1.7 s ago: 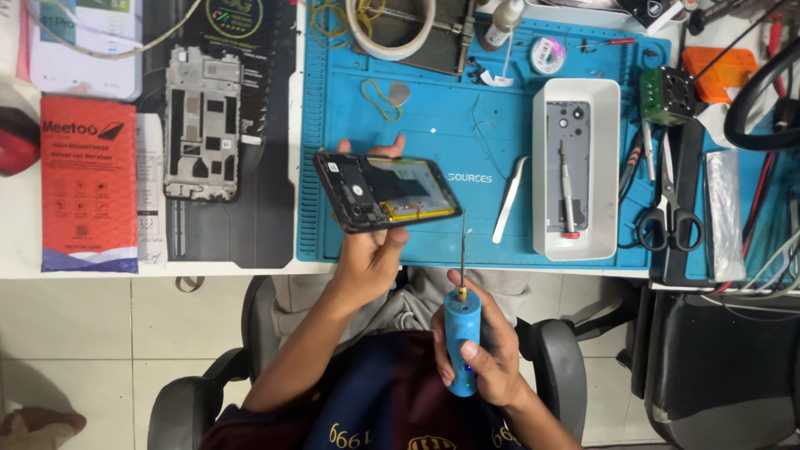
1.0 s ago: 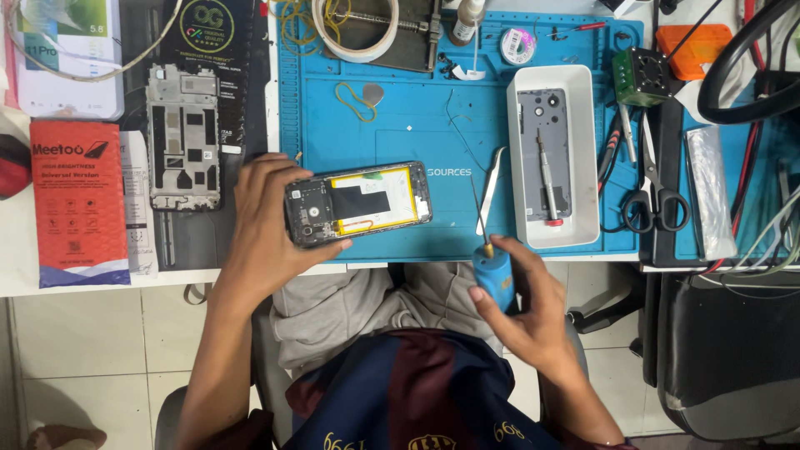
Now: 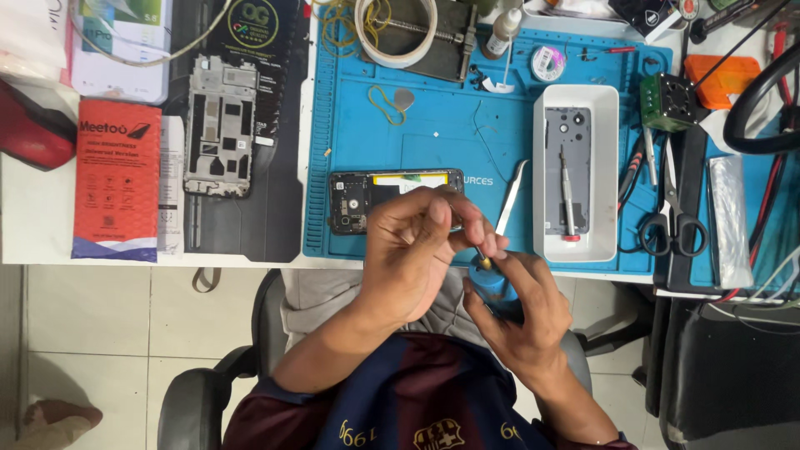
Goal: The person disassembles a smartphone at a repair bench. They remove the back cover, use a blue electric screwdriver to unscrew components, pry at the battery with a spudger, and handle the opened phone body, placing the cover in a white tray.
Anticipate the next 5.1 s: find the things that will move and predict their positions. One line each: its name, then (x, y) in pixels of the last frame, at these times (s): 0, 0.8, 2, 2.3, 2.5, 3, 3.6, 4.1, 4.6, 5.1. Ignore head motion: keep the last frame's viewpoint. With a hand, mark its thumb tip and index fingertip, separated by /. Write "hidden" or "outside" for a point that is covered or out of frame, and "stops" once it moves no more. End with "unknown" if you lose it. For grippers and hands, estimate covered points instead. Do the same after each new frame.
blue electric screwdriver: (494, 288) (485, 285) (501, 280) (499, 276) (497, 274) (505, 283) (492, 276) (489, 271) (477, 272) (463, 284)
left hand: (439, 209)/(473, 222) (435, 211)/(462, 236) (429, 229)/(461, 246) (428, 233)/(460, 257) (428, 233)/(460, 260) (425, 233)/(478, 220) (421, 223)/(459, 250) (411, 221)/(457, 200) (445, 227)/(459, 217) (440, 207)/(463, 181)
right hand: (467, 280)/(504, 251) (456, 281)/(494, 250) (461, 272)/(482, 254) (463, 274)/(481, 260) (463, 272)/(482, 261) (471, 271)/(489, 251) (467, 269)/(482, 256) (466, 263)/(484, 247) (459, 267)/(482, 245) (433, 286)/(464, 249)

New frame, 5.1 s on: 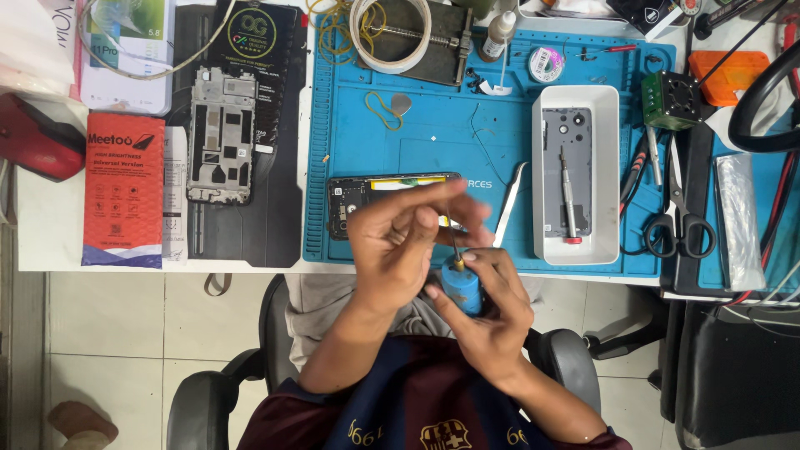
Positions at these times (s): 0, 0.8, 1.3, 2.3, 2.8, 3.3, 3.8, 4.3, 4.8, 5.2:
blue electric screwdriver: (462, 289) (454, 296) (462, 326) (455, 331) (465, 337) (459, 340) (463, 338) stops
left hand: (433, 214)/(456, 187) (448, 211)/(455, 186) (436, 202)/(463, 201) (422, 215)/(442, 227) (423, 212)/(466, 214) (418, 216)/(440, 233) (417, 210)/(444, 220) (417, 213)/(440, 222) (434, 223)/(464, 240) (433, 227)/(458, 234)
right hand: (433, 292)/(462, 254) (430, 316)/(446, 258) (465, 335)/(442, 275) (458, 341)/(431, 280) (483, 340)/(447, 282) (475, 344)/(436, 295) (484, 343)/(438, 283) (484, 342)/(444, 283) (493, 345)/(445, 293) (487, 347)/(445, 293)

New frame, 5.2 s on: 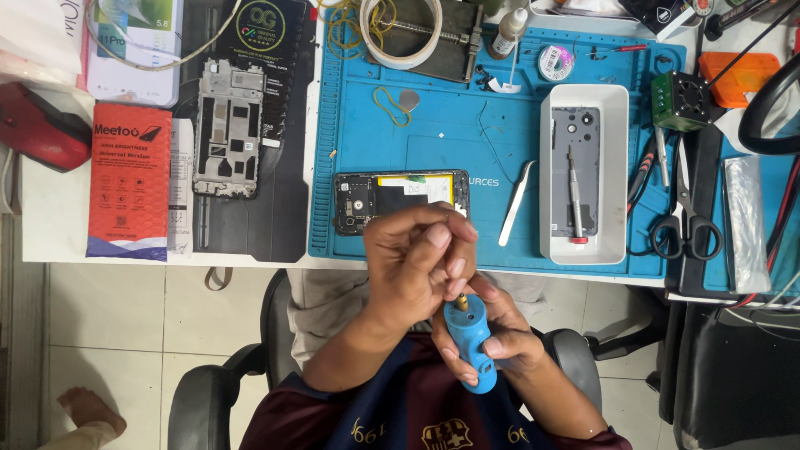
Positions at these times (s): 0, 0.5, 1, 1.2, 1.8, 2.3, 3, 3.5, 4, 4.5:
blue electric screwdriver: (471, 342) (466, 345) (474, 336) (472, 337) (472, 339) (481, 348) (507, 353) stops
left hand: (444, 225)/(468, 233) (431, 233)/(454, 236) (407, 202)/(462, 170) (414, 210)/(470, 200) (440, 223)/(473, 218) (441, 227)/(474, 227) (459, 231)/(478, 232) (457, 232)/(484, 210) (454, 233)/(475, 235) (448, 222)/(469, 216)
right hand: (494, 346)/(452, 292) (486, 351)/(449, 300) (490, 344)/(449, 256) (486, 345)/(447, 259) (487, 349)/(443, 265) (509, 348)/(445, 282) (531, 325)/(454, 314) stops

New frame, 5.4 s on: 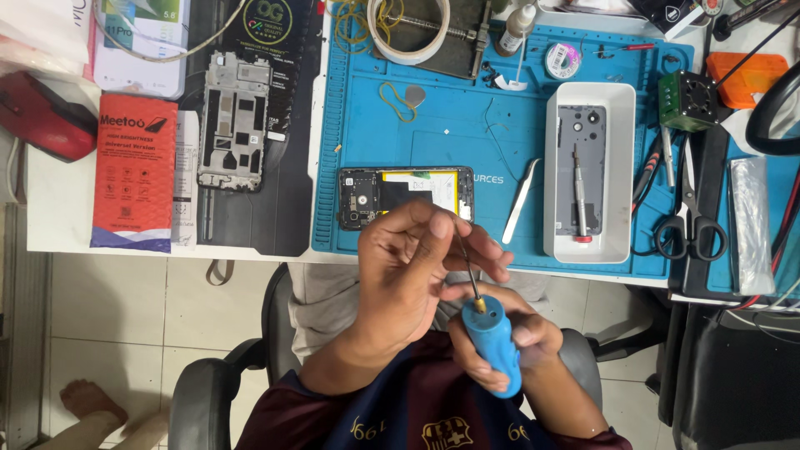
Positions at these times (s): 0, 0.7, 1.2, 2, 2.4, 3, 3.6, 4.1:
blue electric screwdriver: (492, 345) (487, 329) (493, 335) (490, 341) (490, 343) (480, 328) (477, 309) (476, 298)
left hand: (439, 221)/(463, 236) (441, 229)/(456, 248) (450, 228)/(475, 238) (442, 237)/(460, 254) (448, 234)/(469, 255) (455, 252)/(471, 270) (467, 238)/(482, 252) (466, 236)/(482, 240)
right hand: (523, 331)/(443, 290) (505, 343)/(472, 270) (520, 339)/(482, 274) (515, 347)/(482, 283) (514, 350)/(479, 285) (480, 338)/(477, 297) (470, 318)/(482, 276) (455, 300)/(480, 268)

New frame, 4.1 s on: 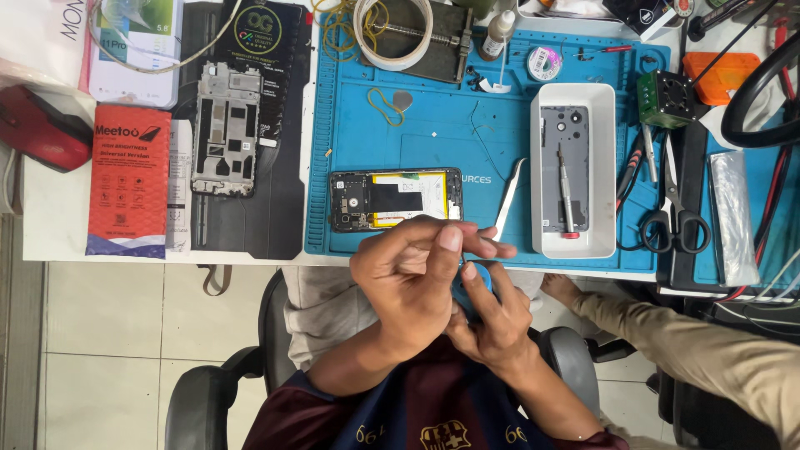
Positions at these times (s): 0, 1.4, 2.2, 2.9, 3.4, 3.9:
opened black smartphone with yellow-edged battery: (396, 199) (396, 199) (396, 223) (462, 168) (459, 111) (403, 140)
blue electric screwdriver: (468, 295) (461, 291) (525, 441) (523, 356) (503, 308) (479, 318)
left hand: (452, 230)/(468, 234) (449, 177)/(465, 193) (362, 243)/(341, 148) (430, 173)/(445, 108) (342, 97)/(456, 58) (281, 202)/(374, 90)
right hand: (448, 298)/(470, 264) (442, 296)/(467, 248) (559, 419)/(536, 344) (535, 357)/(540, 261) (484, 321)/(525, 255) (464, 331)/(501, 262)

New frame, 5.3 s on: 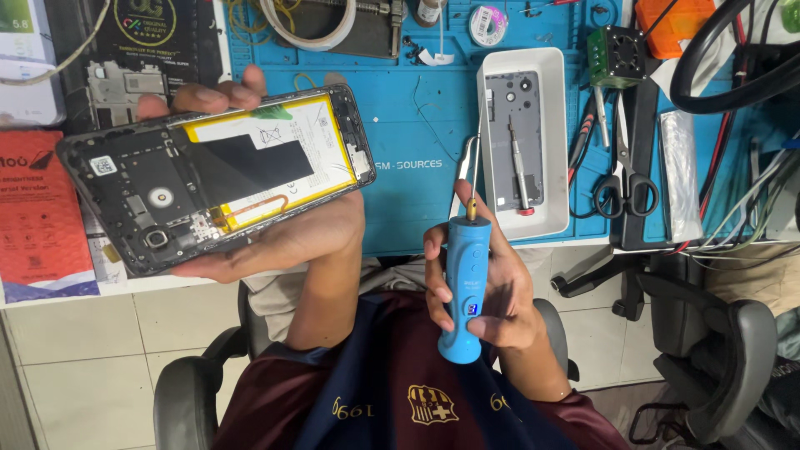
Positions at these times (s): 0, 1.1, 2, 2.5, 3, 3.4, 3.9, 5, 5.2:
opened black smartphone with yellow-edged battery: (222, 177) (281, 124) (241, 198) (238, 206) (233, 197) (235, 163) (252, 178) (252, 220) (259, 228)
blue electric screwdriver: (465, 290) (457, 284) (417, 283) (412, 292) (415, 284) (423, 280) (421, 268) (445, 269) (426, 279)
left hand: (164, 277)/(159, 113) (188, 200)/(212, 53) (197, 312)/(205, 132) (207, 326)/(202, 150) (193, 309)/(198, 130) (158, 246)/(206, 88) (182, 266)/(231, 108) (201, 322)/(230, 157) (222, 337)/(238, 167)
right hand: (477, 326)/(462, 182) (461, 308)/(460, 190) (400, 294)/(430, 225) (396, 303)/(424, 233) (399, 297)/(422, 226) (408, 294)/(426, 227) (402, 281)/(432, 218) (422, 279)/(455, 216) (412, 291)/(442, 229)

